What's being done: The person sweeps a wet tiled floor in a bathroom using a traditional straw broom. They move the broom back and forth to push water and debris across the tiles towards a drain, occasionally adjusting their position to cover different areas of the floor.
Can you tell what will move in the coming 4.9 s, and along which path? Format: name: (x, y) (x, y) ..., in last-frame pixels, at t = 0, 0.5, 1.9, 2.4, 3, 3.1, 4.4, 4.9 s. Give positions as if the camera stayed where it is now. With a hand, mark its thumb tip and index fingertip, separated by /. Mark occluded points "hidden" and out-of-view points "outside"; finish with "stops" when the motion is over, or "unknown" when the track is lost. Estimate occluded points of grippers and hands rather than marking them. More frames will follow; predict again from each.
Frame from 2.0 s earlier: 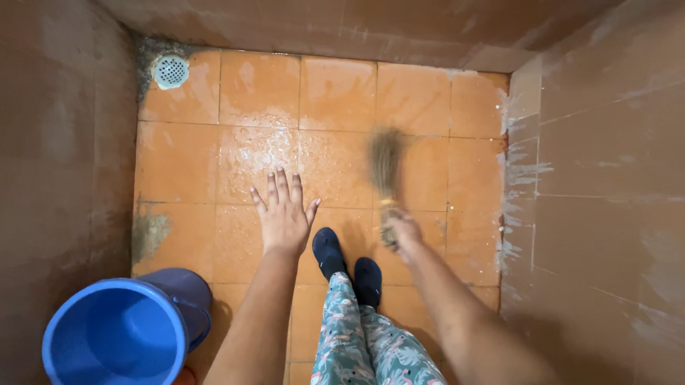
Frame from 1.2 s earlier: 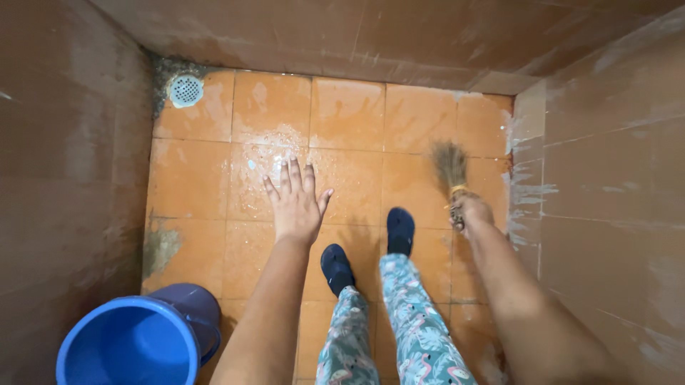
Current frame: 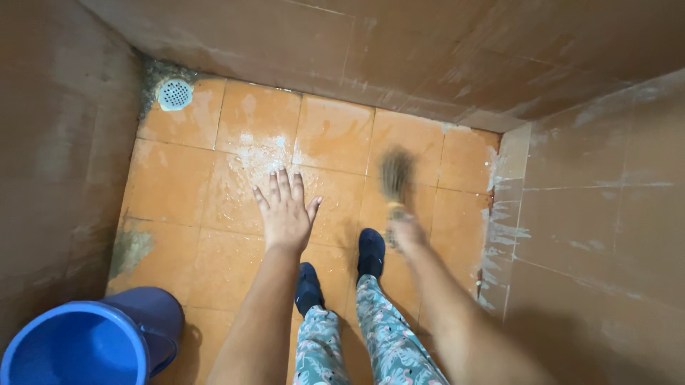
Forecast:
straw hand broom: (395, 192) (343, 157) (277, 206) (291, 236) (193, 222) (206, 210) (272, 243) (168, 174)
left hand: (319, 198)/(294, 172) (299, 201)/(272, 179) (241, 249)/(209, 236) (214, 272)/(181, 261) (179, 283)/(146, 278) (177, 284)/(145, 279) (139, 294)/(104, 293) (142, 290)/(107, 292)
right hand: (388, 223)/(388, 214) (356, 193)/(363, 170) (267, 236)/(271, 243) (268, 277)/(281, 261) (203, 257)/(205, 253) (207, 255)/(216, 227) (320, 216)/(295, 214) (239, 184)/(209, 164)

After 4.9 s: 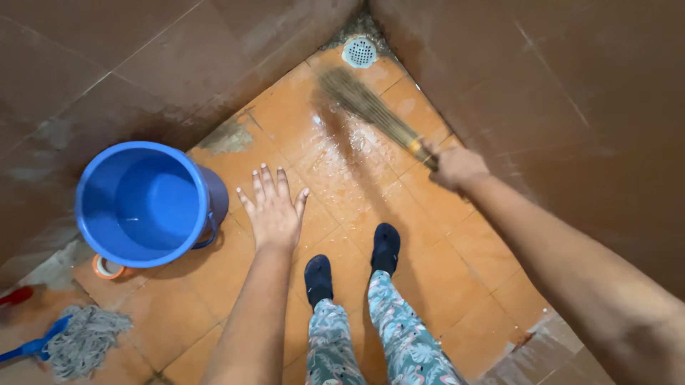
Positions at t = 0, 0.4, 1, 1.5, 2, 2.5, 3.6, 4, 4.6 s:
straw hand broom: (390, 124) (397, 208) (352, 182) (393, 135) (326, 187) (386, 122) (320, 180) (358, 147) (320, 199)
left hand: (305, 192)/(277, 168) (309, 190)/(279, 167) (311, 186)/(280, 161) (312, 188)/(281, 163) (312, 179)/(282, 156) (314, 180)/(286, 153) (312, 169)/(285, 139) (303, 165)/(275, 136) (310, 154)/(285, 121)
right hand: (436, 179)/(422, 143) (446, 195)/(420, 193) (414, 195)/(387, 187) (451, 157)/(437, 142) (372, 217)/(356, 195) (402, 173)/(407, 140) (359, 215)/(349, 188) (406, 179)/(395, 160) (371, 231)/(357, 202)

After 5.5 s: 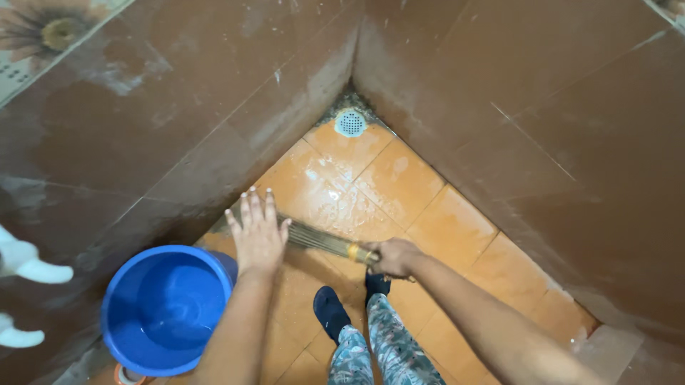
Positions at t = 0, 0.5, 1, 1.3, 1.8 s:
straw hand broom: (324, 242) (383, 175) (330, 254) (363, 201) (319, 243)
left hand: (288, 220)/(267, 191) (294, 215)/(276, 184) (295, 208)/(278, 175) (296, 203)/(281, 169) (302, 203)/(290, 169)
right hand: (371, 272)/(360, 244) (401, 209)/(406, 187) (379, 274)/(365, 251) (398, 228)/(396, 206) (361, 271)/(354, 244)

